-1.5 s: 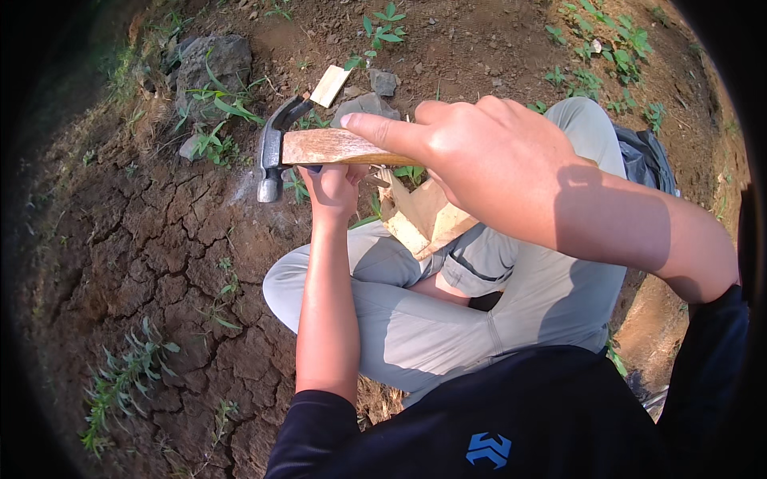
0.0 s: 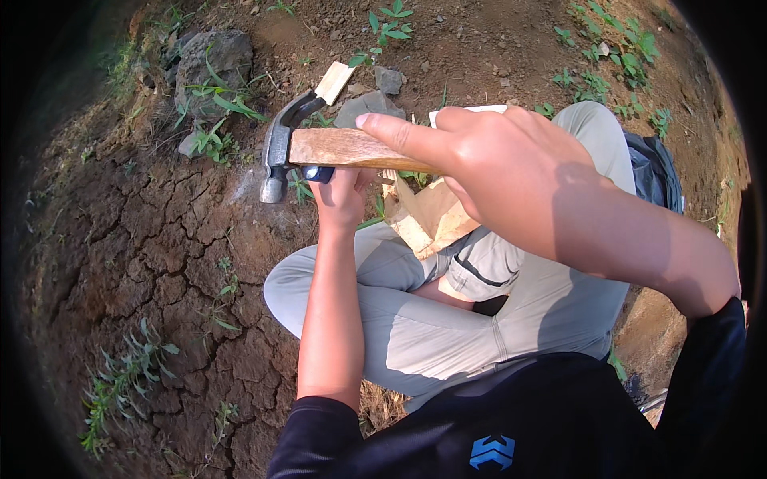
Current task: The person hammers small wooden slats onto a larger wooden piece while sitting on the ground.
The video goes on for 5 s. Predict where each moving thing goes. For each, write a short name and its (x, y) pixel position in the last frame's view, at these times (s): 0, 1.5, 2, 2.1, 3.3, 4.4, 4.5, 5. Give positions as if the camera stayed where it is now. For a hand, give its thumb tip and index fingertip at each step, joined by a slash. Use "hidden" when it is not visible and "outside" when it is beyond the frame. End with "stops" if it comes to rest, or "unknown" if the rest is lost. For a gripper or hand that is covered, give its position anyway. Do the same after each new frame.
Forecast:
claw hammer with wooden handle: (338, 147) (341, 172) (319, 168) (320, 170) (479, 124) (468, 140) (469, 140) (468, 134)
blue-handled chisel: (328, 177) hidden hidden hidden (299, 158) (360, 176) (363, 183) (348, 171)
large wooden piece with raised side: (428, 217) (428, 217) (428, 217) (428, 217) (428, 217) (442, 211) (442, 213) (442, 199)
left hand: (347, 148)/(347, 143) (362, 156)/(369, 166) (379, 167)/(375, 159) (377, 167)/(374, 158) (297, 120)/(304, 154) (395, 170)/(368, 165) (394, 179)/(367, 169) (373, 160)/(355, 158)
right hand: (461, 170)/(365, 119) (488, 201)/(383, 153) (479, 192)/(390, 142) (479, 194)/(388, 144) (490, 210)/(514, 161) (490, 195)/(503, 163) (492, 199)/(504, 163) (488, 179)/(498, 152)

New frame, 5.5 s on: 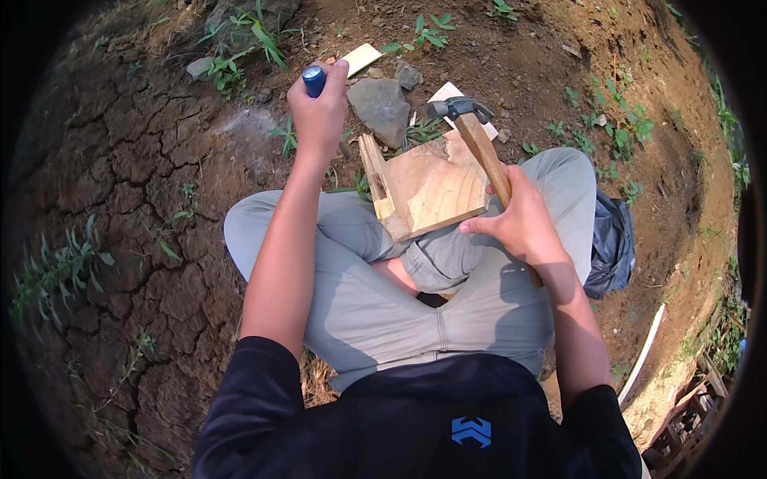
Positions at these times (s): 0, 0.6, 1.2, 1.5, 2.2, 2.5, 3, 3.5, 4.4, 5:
claw hammer with wooden handle: (479, 143) (427, 174) (404, 123) (422, 20) (405, 148) (402, 185) (413, 209) (407, 237) (412, 246) (418, 231)
blue-handled chisel: (320, 98) (303, 97) (252, 101) (257, 99) (241, 110) (237, 110) (239, 113) (294, 103) (294, 100) (316, 102)
large wooden piece with raised side: (425, 186) (416, 190) (406, 160) (441, 110) (409, 141) (401, 156) (410, 167) (415, 181) stops
left hand: (342, 62)/(341, 83) (309, 57)/(313, 73) (244, 62)/(249, 79) (248, 60)/(257, 77) (227, 74)/(236, 87) (226, 74)/(233, 89) (229, 74)/(233, 92) (303, 61)/(304, 85) (306, 61)/(306, 83) (334, 64)/(333, 89)
right hand: (470, 214)/(497, 180) (452, 229)/(460, 199) (464, 166)/(460, 129) (491, 94)/(483, 48) (467, 155)/(452, 133) (455, 161)/(438, 153) (451, 181)/(450, 175) (441, 214)/(439, 207) (450, 217)/(449, 213) (462, 220)/(456, 211)

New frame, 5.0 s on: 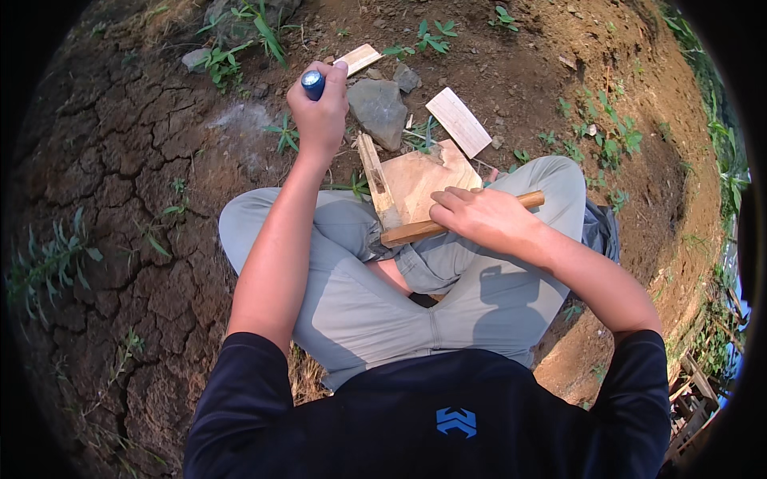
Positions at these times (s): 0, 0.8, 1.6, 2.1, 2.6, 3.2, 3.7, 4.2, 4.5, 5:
claw hammer with wooden handle: (413, 232) (522, 153) (441, 111) (434, 127) (418, 131) (401, 131) (412, 178) (410, 166) (409, 187) (494, 251)
blue-handled chisel: (320, 101) (352, 113) (362, 131) (341, 124) (357, 126) (359, 130) (354, 162) (367, 156) (364, 167) (394, 177)
left hand: (341, 64)/(338, 88) (378, 81)/(368, 104) (394, 107)/(381, 132) (373, 96)/(362, 119) (387, 99)/(378, 120) (379, 108)/(378, 118) (380, 149)/(380, 140) (395, 147)/(389, 143) (407, 148)/(396, 155) (429, 172)/(414, 179)
right hand: (457, 223)/(451, 214) (517, 205)/(521, 188) (470, 172)/(473, 145) (468, 194)/(478, 151) (452, 192)/(466, 155) (426, 196)/(443, 150) (439, 251)/(456, 195) (441, 234)/(451, 176) (437, 246)/(447, 193) (479, 289)/(501, 248)

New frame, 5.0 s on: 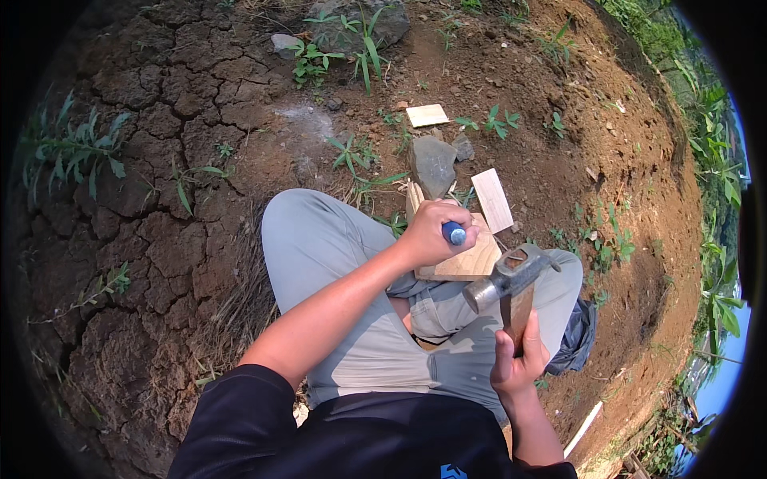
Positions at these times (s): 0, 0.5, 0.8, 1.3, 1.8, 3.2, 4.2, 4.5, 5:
claw hammer with wooden handle: (516, 305) (512, 332) (502, 332) (497, 302) (483, 303) (499, 306) (515, 272) (531, 279) (546, 283)
blue-handled chisel: (447, 228) (448, 235) (443, 236) (441, 236) (440, 238) (446, 227) (459, 220) stops
left hand: (476, 233)/(462, 235) (478, 244)/(461, 247) (470, 249)/(452, 249) (467, 249)/(449, 250) (467, 251)/(447, 246) (475, 232)/(455, 236) (488, 230)/(471, 231) (486, 232)/(479, 229) (487, 229)/(471, 229)
right hand: (495, 334)/(523, 304) (489, 339)/(516, 308) (480, 334)/(502, 299) (490, 324)/(511, 287) (482, 328)/(496, 315) (492, 320)/(505, 307) (513, 298)/(518, 300) (524, 300)/(525, 306) (532, 299)/(531, 305)

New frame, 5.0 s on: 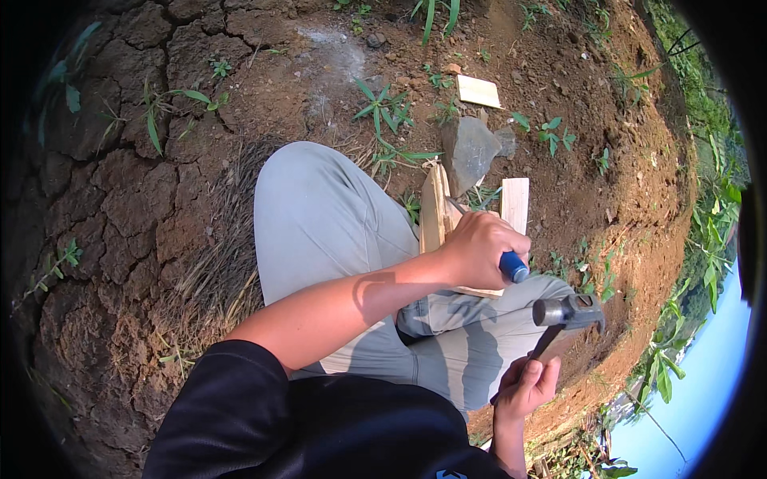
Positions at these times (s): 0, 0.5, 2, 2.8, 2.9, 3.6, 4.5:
claw hammer with wooden handle: (551, 341) (542, 349) (576, 299) (550, 167) (553, 161) (579, 120) (601, 170)
blue-handled chisel: (494, 247) (486, 242) (493, 125) (470, 92) (469, 90) (477, 97) (489, 138)
left hand: (518, 265)/(502, 259) (513, 261)/(494, 252) (526, 116)/(506, 94) (501, 74)/(489, 78) (501, 74)/(488, 78) (508, 84)/(494, 92) (524, 121)/(506, 132)
right hand: (534, 354)/(527, 352) (523, 359)/(518, 352) (562, 321)/(552, 314) (557, 200)/(548, 202) (560, 195)/(551, 197) (588, 153)/(580, 161) (605, 219)/(592, 215)

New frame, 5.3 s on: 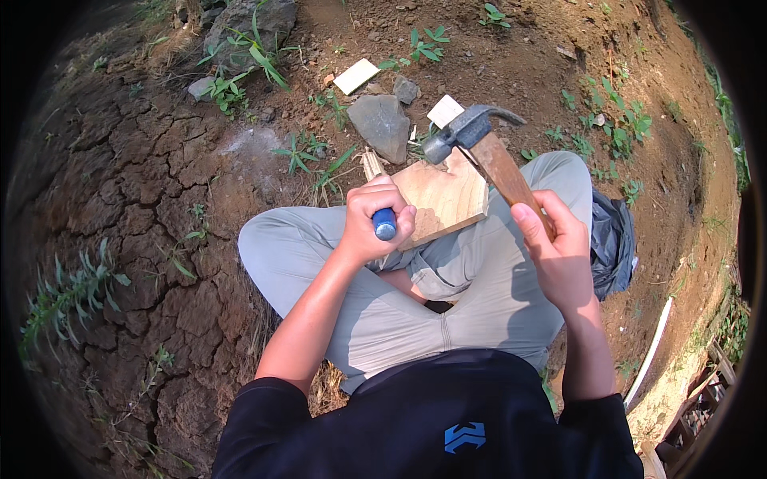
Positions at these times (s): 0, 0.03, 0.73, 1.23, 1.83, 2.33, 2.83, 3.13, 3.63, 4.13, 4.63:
claw hammer with wooden handle: (500, 168) (495, 186) (465, 280) (472, 262) (521, 273) (532, 274) (515, 256) (491, 239) (535, 213) (524, 221) (589, 244)
blue-handled chisel: (381, 211) (384, 214) (392, 214) (391, 204) (410, 196) (410, 197) (405, 196) (402, 193) (277, 169) (150, 203) (118, 319)
left hand: (411, 210)/(395, 217) (415, 216)/(400, 222) (424, 219)/(406, 226) (422, 205)/(406, 213) (440, 202)/(428, 202) (437, 200)/(424, 201) (435, 198)/(418, 204) (431, 192)/(413, 200) (272, 135)/(284, 156) (149, 137)/(158, 174) (117, 265)/(141, 296)
right hand: (513, 212)/(518, 213) (508, 225)/(514, 223) (468, 303)/(483, 287) (478, 297)/(492, 280) (510, 293)/(514, 288) (516, 295)/(519, 287) (505, 287)/(508, 279) (491, 267)/(495, 269) (520, 248)/(525, 253) (514, 261)/(513, 243) (575, 276)/(582, 266)

